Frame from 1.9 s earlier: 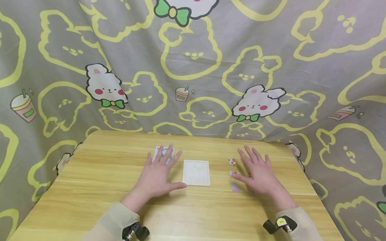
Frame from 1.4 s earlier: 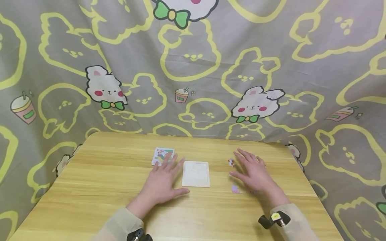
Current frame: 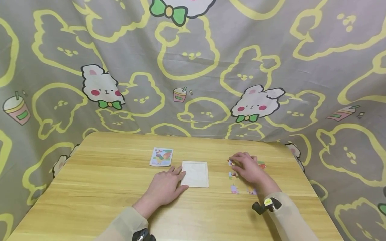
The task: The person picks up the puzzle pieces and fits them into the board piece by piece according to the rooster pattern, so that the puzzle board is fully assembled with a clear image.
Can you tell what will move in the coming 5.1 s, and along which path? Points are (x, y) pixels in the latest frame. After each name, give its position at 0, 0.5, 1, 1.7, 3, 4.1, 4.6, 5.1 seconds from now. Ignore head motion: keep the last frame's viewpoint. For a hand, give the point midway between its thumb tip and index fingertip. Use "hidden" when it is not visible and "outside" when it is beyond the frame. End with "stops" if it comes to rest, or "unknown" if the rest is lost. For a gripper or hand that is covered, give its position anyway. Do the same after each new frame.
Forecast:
white and red corner puzzle piece: (231, 163) (232, 162) (232, 163) (230, 163) (215, 162) (202, 164) (195, 165) (189, 166)
right hand: (231, 164) (232, 164) (233, 164) (232, 164) (216, 164) (202, 166) (195, 167) (190, 168)

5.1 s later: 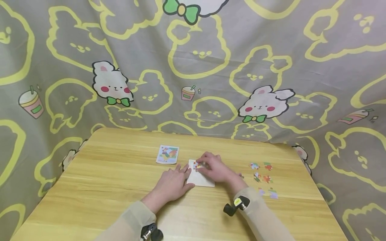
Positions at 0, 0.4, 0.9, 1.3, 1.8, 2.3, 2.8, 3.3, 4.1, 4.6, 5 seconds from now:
right hand: (197, 167) (195, 167) (195, 167) (194, 166) (194, 165) (197, 164) (209, 163) (223, 161) (241, 160) (251, 163) (258, 166)

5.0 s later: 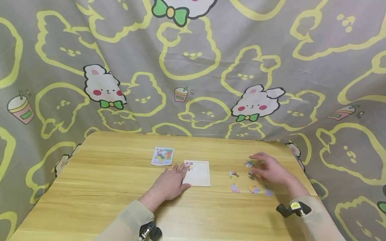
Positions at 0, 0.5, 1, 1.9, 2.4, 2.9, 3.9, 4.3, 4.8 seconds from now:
light blue and green puzzle piece: (249, 164) (249, 165) (248, 165) (246, 164) (238, 162) (232, 161) (215, 161) (207, 162) (202, 164)
right hand: (251, 165) (249, 165) (249, 166) (247, 166) (238, 164) (231, 163) (215, 163) (208, 164) (201, 166)

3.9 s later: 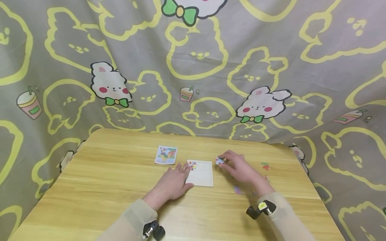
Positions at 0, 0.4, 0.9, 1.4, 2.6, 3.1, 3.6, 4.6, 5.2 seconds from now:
light blue and green puzzle piece: (220, 161) (212, 163) (206, 165) (202, 165) stops
right hand: (219, 163) (211, 165) (205, 166) (201, 167) (199, 165) (199, 165) (199, 165) (233, 163) (256, 165)

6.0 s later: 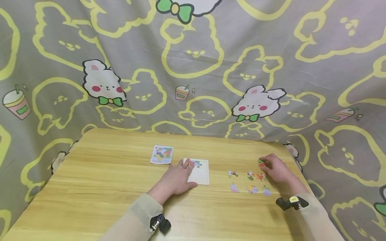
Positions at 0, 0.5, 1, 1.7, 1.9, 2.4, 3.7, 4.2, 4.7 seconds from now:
green and orange corner puzzle piece: (262, 163) (263, 164) (261, 166) (252, 163) (249, 163) (239, 163) (217, 163) (209, 165) (205, 165)
right hand: (262, 165) (263, 166) (262, 167) (254, 165) (251, 165) (240, 164) (217, 164) (210, 164) (206, 165)

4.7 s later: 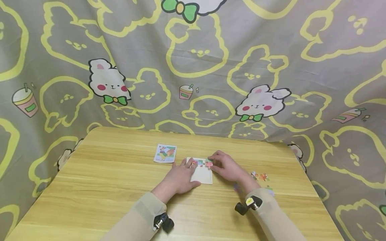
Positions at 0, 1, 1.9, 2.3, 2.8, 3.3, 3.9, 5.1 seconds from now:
right hand: (209, 164) (206, 165) (205, 166) (205, 166) (206, 167) (206, 166) (211, 161) (235, 175)

